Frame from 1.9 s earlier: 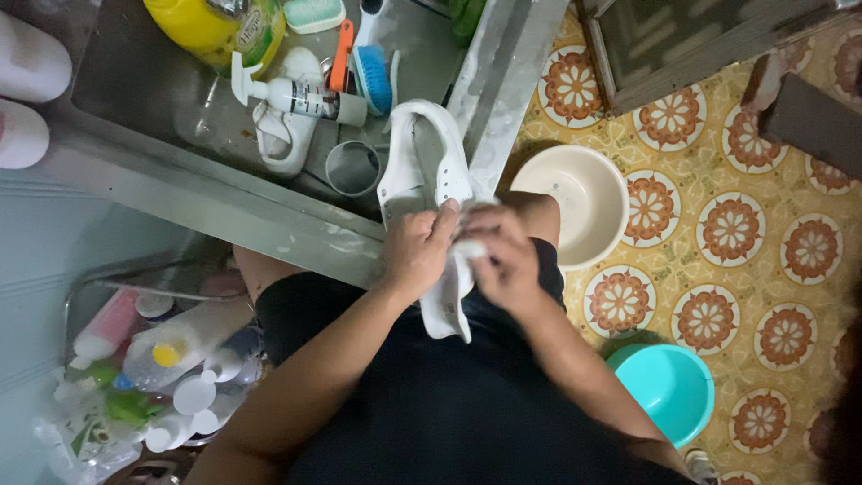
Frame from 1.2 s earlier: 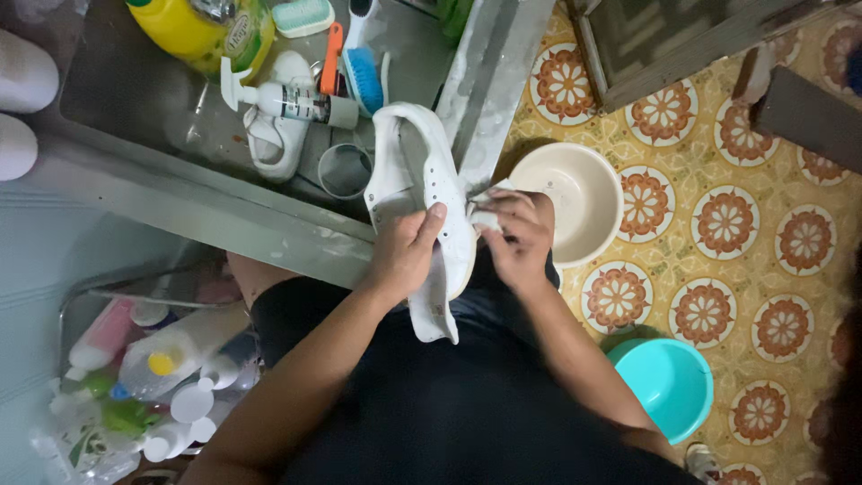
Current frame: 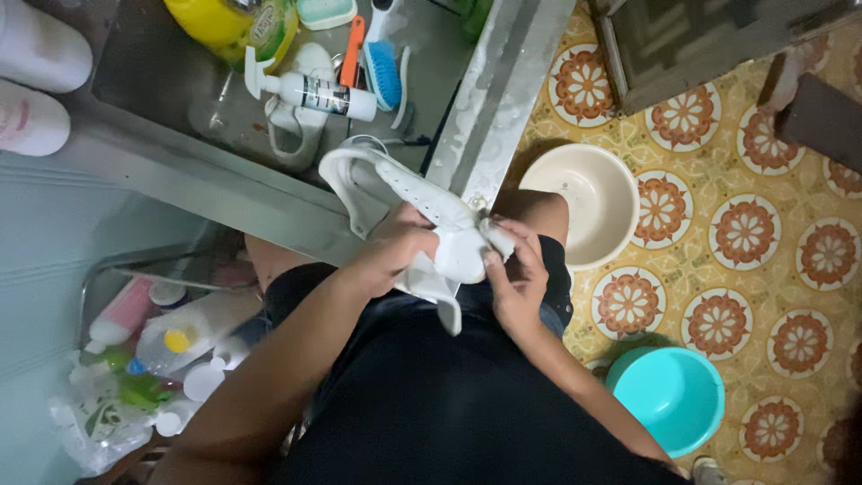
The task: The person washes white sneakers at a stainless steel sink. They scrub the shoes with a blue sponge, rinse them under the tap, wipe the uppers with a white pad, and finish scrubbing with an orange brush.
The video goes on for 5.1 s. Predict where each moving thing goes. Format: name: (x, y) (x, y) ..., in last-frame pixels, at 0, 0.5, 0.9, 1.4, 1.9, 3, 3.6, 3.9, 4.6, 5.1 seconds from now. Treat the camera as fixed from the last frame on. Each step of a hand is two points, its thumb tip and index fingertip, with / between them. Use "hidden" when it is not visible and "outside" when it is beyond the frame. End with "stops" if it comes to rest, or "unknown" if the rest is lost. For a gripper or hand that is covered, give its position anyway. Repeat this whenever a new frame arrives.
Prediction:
white sneaker: (418, 202) (383, 216) (374, 235) (381, 224) (387, 223) (384, 219) (390, 212) (390, 210) (389, 200) (386, 200)
white cleaning pad: (497, 238) (478, 187) (446, 203) (446, 204) (443, 207) (439, 224) (450, 221) (452, 219) (443, 217) (452, 214)
left hand: (438, 251)/(457, 216) (399, 253)/(404, 230) (370, 253)/(409, 221) (390, 244)/(421, 212) (390, 246)/(423, 221) (388, 239)/(419, 213) (395, 222)/(424, 202) (395, 215)/(422, 198) (415, 219)/(424, 200) (428, 232)/(428, 191)
right hand: (489, 253)/(492, 233) (475, 199)/(470, 181) (450, 220)/(443, 206) (448, 205)/(444, 197) (446, 208)/(440, 198) (448, 226)/(438, 216) (455, 226)/(447, 218) (453, 232)/(445, 222) stops

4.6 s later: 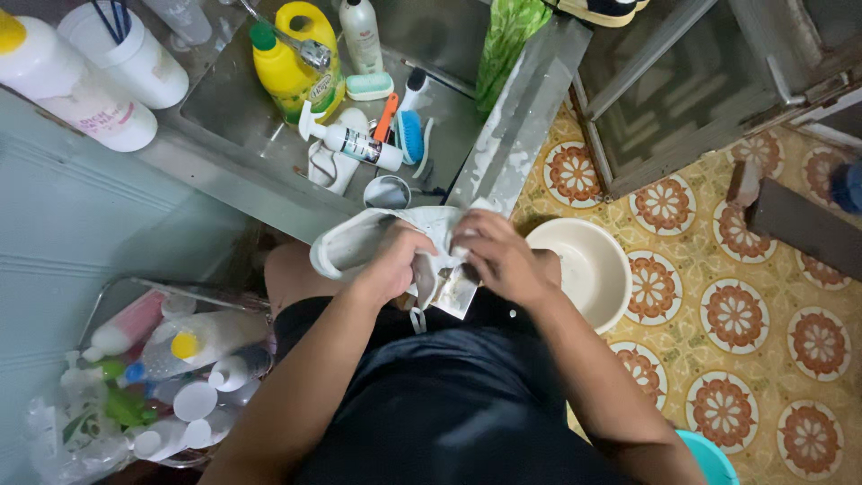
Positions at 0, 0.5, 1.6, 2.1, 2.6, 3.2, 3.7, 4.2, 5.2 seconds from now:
left hand: (435, 247)/(445, 232) (446, 261)/(447, 229) (444, 266)/(446, 229) stops
right hand: (472, 255)/(461, 243) (473, 255)/(463, 244) (470, 257)/(457, 247) (474, 256)/(460, 245) (469, 256)/(459, 244) (470, 249)/(460, 239) (467, 245)/(460, 234) (461, 246)/(454, 236) (460, 237)/(455, 227)

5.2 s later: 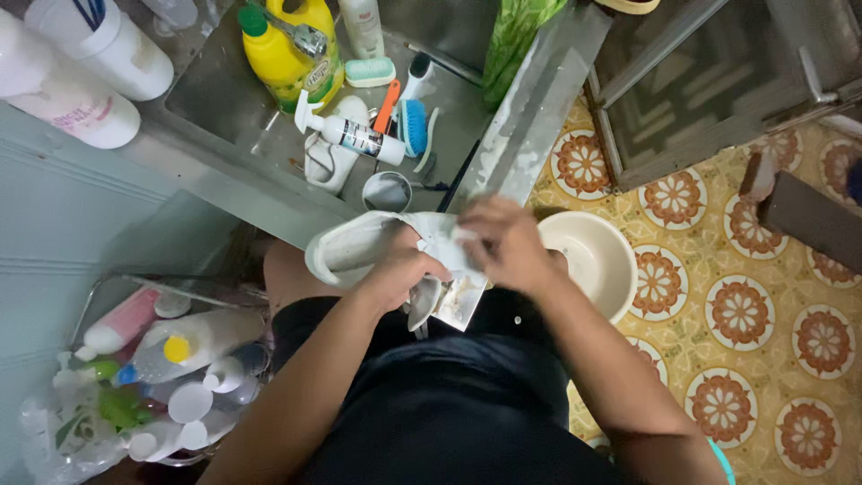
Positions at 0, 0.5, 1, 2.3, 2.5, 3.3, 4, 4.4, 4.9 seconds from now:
white sneaker: (407, 234) (408, 238) (405, 239) (407, 244) (402, 249) (393, 254) (433, 262) (444, 260) (449, 264)
white cleaning pad: (462, 234) (480, 240) (493, 244) (503, 275) (522, 246) (510, 232) (433, 255) (489, 218) (471, 247)
left hand: (446, 274)/(451, 230) (443, 274)/(452, 232) (443, 271)/(446, 235) (417, 216)/(431, 242) (428, 299)/(429, 254) (393, 306)/(420, 252) (445, 289)/(453, 222) (450, 287)/(464, 224) (455, 283)/(468, 226)
right hand: (466, 243)/(460, 233) (491, 258)/(487, 246) (492, 259)/(485, 253) (508, 286)/(504, 276) (517, 261)/(522, 240) (522, 247)/(515, 229) (457, 260)/(441, 249) (492, 238)/(481, 230) (500, 243)/(486, 245)

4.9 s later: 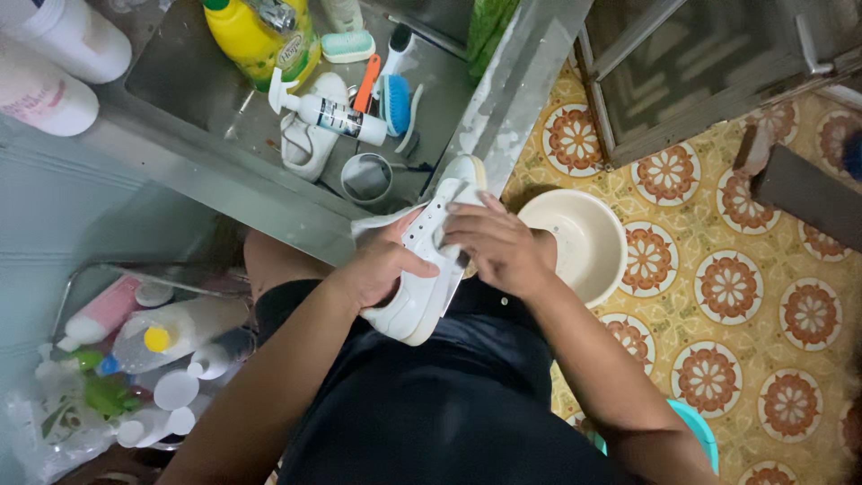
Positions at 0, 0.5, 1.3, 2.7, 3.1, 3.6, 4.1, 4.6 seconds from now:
white sneaker: (428, 249) (437, 250) (443, 253) stops
white cleaning pad: (451, 232) (479, 200) (485, 208) (480, 221) (484, 217) (479, 229) (474, 238) (476, 236)
left hand: (434, 269)/(448, 210) (435, 274)/(458, 219) (450, 283)/(460, 228) (462, 248)/(468, 228) (463, 251)/(467, 230) (465, 250)/(475, 229) (463, 246)/(477, 223) (461, 244)/(473, 217)
right hand: (481, 227)/(466, 229) (486, 220)/(474, 214) (494, 221)/(486, 211) (484, 224)/(481, 213) (486, 224)/(481, 212) (486, 226)/(483, 214) (486, 237)/(482, 223) (484, 228)/(482, 216)

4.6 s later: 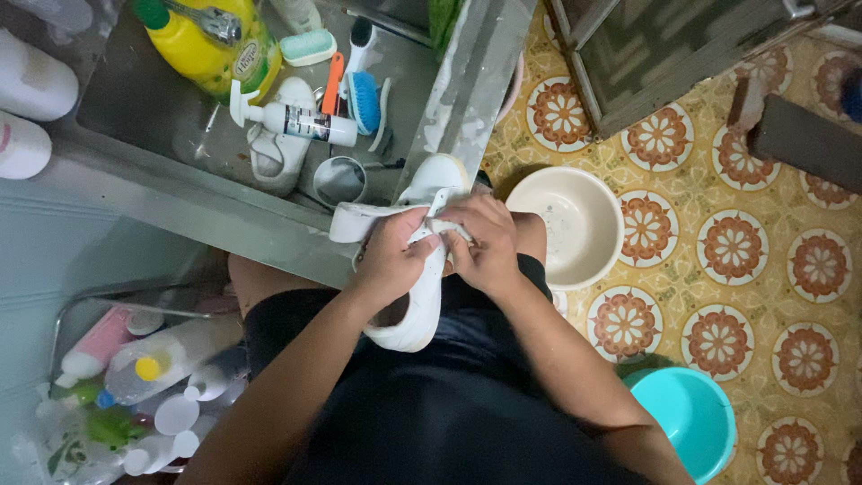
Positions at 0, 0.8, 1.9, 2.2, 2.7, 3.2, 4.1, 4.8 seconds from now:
white sneaker: (423, 253) (422, 252) (408, 228) (409, 215) (401, 209) (399, 219) (394, 223) (378, 227)
white cleaning pad: (451, 229) (444, 239) (402, 218) (388, 247) (381, 267) (407, 225) (411, 250) (405, 303)
left hand: (436, 239)/(446, 210) (438, 240)/(447, 211) (418, 295)/(414, 237) (409, 294)/(413, 237) (401, 290)/(402, 245) (400, 289)/(408, 243) (425, 312)/(415, 234) (420, 297)/(402, 226)
right hand: (458, 220)/(455, 208) (450, 231)/(446, 221) (412, 234)/(401, 230) (408, 253)/(398, 249) (401, 255)/(390, 249) (405, 244)/(394, 239) (424, 277)/(415, 274) (419, 289)/(410, 281)

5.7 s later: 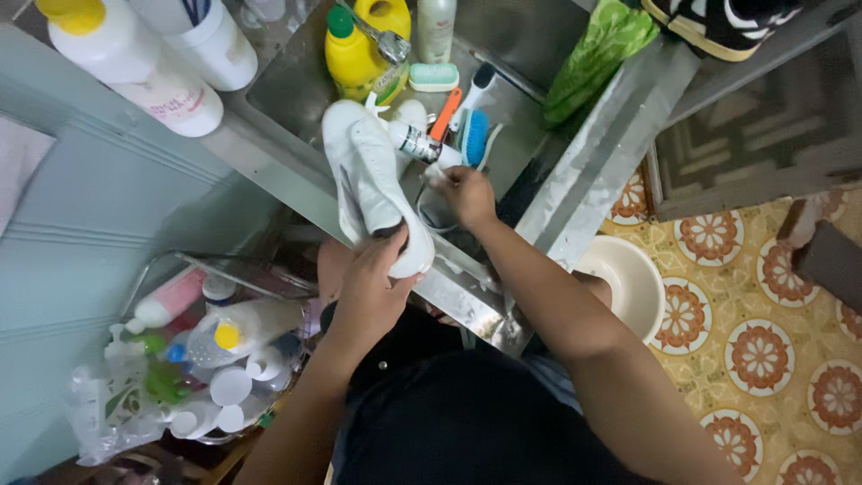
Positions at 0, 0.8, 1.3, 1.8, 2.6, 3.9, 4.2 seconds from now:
white sneaker: (374, 186) (362, 187) (456, 221) (467, 232) (477, 231) (512, 254) (527, 242)
white cleaning pad: (436, 175) (435, 200) (540, 211) (525, 240) (530, 240) (581, 247) (611, 230)
left hand: (421, 275)/(409, 230) (413, 267)/(405, 244) (487, 284)/(469, 250) (501, 285)/(487, 246) (503, 285)/(495, 249) (541, 295)/(543, 271) (512, 240)/(531, 237)
right hand: (428, 177)/(439, 172) (446, 212)/(451, 212) (523, 221)/(543, 209) (502, 250)/(502, 231) (503, 248)/(504, 231) (544, 247)/(556, 228) (572, 230)/(583, 201)

